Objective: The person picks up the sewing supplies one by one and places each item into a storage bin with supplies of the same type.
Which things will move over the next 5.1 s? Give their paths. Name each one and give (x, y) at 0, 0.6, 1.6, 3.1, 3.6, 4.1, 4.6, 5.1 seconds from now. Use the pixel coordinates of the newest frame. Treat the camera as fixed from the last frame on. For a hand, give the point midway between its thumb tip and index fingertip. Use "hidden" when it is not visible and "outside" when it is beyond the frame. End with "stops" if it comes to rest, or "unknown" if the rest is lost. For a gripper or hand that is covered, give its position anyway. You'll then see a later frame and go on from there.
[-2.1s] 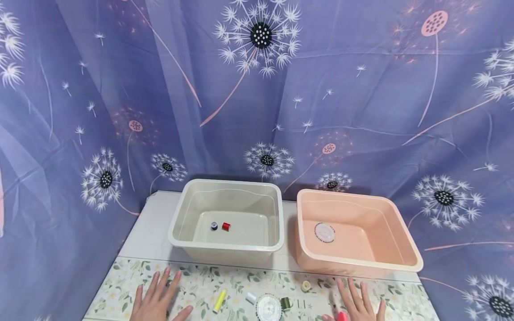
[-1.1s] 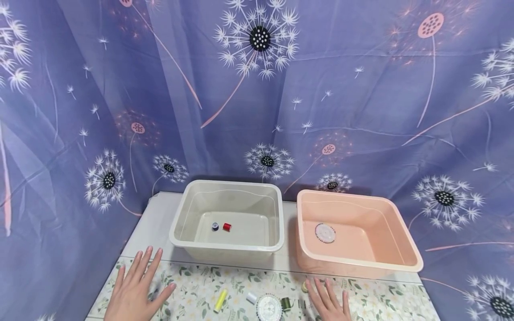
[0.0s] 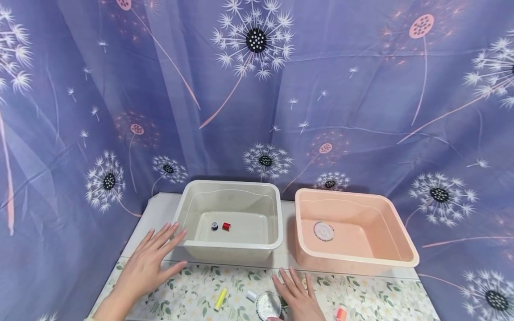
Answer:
left hand: (189, 248) (199, 248) (205, 244) stops
right hand: (271, 296) (262, 297) (254, 297) (223, 301) stops

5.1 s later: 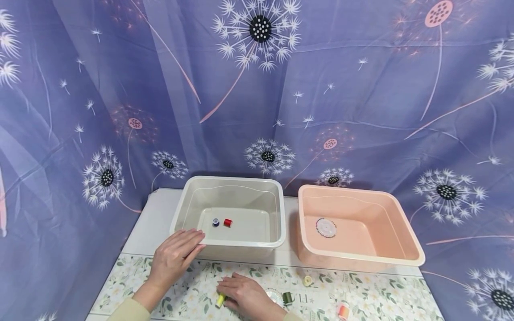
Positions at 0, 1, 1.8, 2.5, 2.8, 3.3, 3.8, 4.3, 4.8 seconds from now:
yellow thread spool: (222, 299) (222, 295) (223, 291) (229, 256) (230, 237) (228, 219) (224, 210) stops
right hand: (221, 297) (228, 295) (231, 291) (238, 253) (240, 236) (238, 217) (233, 209) (229, 206) (229, 207)

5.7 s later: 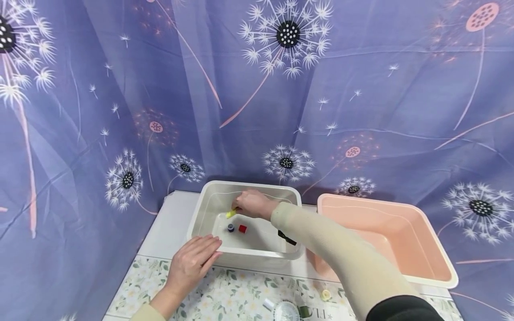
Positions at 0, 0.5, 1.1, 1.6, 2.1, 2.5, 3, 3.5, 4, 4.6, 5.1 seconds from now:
yellow thread spool: (231, 213) (241, 218) stops
right hand: (237, 212) (241, 213) (244, 213) (249, 219) (260, 232) (272, 244) (277, 266) (278, 286) (280, 302) stops

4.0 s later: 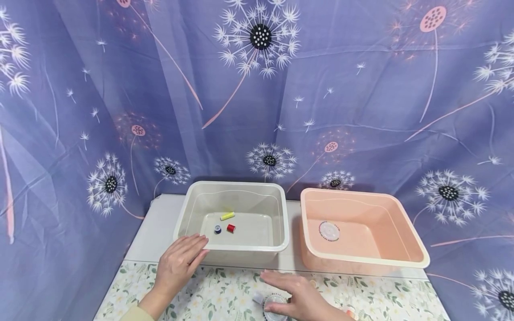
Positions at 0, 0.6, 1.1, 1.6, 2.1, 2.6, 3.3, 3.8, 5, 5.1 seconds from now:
white thread spool: (259, 298) (259, 298) (259, 298) (259, 298) (259, 298) (259, 298) (259, 297) (255, 295) (251, 269) (252, 264)
right hand: (264, 293) (266, 294) (265, 296) (260, 297) (259, 300) (258, 299) (259, 297) (255, 296) (252, 269) (253, 264)

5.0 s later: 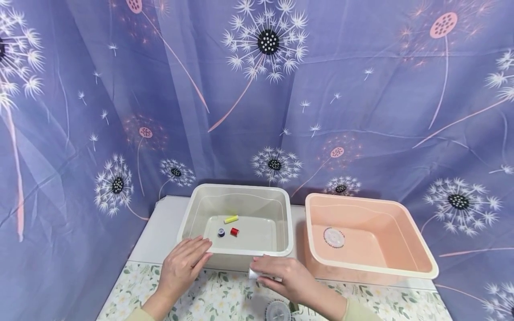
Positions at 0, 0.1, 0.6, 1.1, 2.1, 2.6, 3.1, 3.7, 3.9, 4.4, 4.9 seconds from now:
white thread spool: (255, 274) (255, 269) (256, 248) (253, 228) (243, 214) (241, 212) (239, 211) (239, 211) (239, 211) (237, 211) (244, 233)
right hand: (255, 273) (256, 269) (258, 249) (256, 230) (247, 216) stops

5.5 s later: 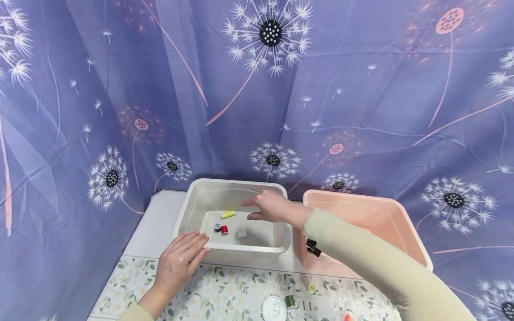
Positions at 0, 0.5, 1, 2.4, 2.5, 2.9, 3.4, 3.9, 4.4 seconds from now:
right hand: (247, 212) (258, 221) (276, 238) (297, 286) (298, 288) (297, 292) stops

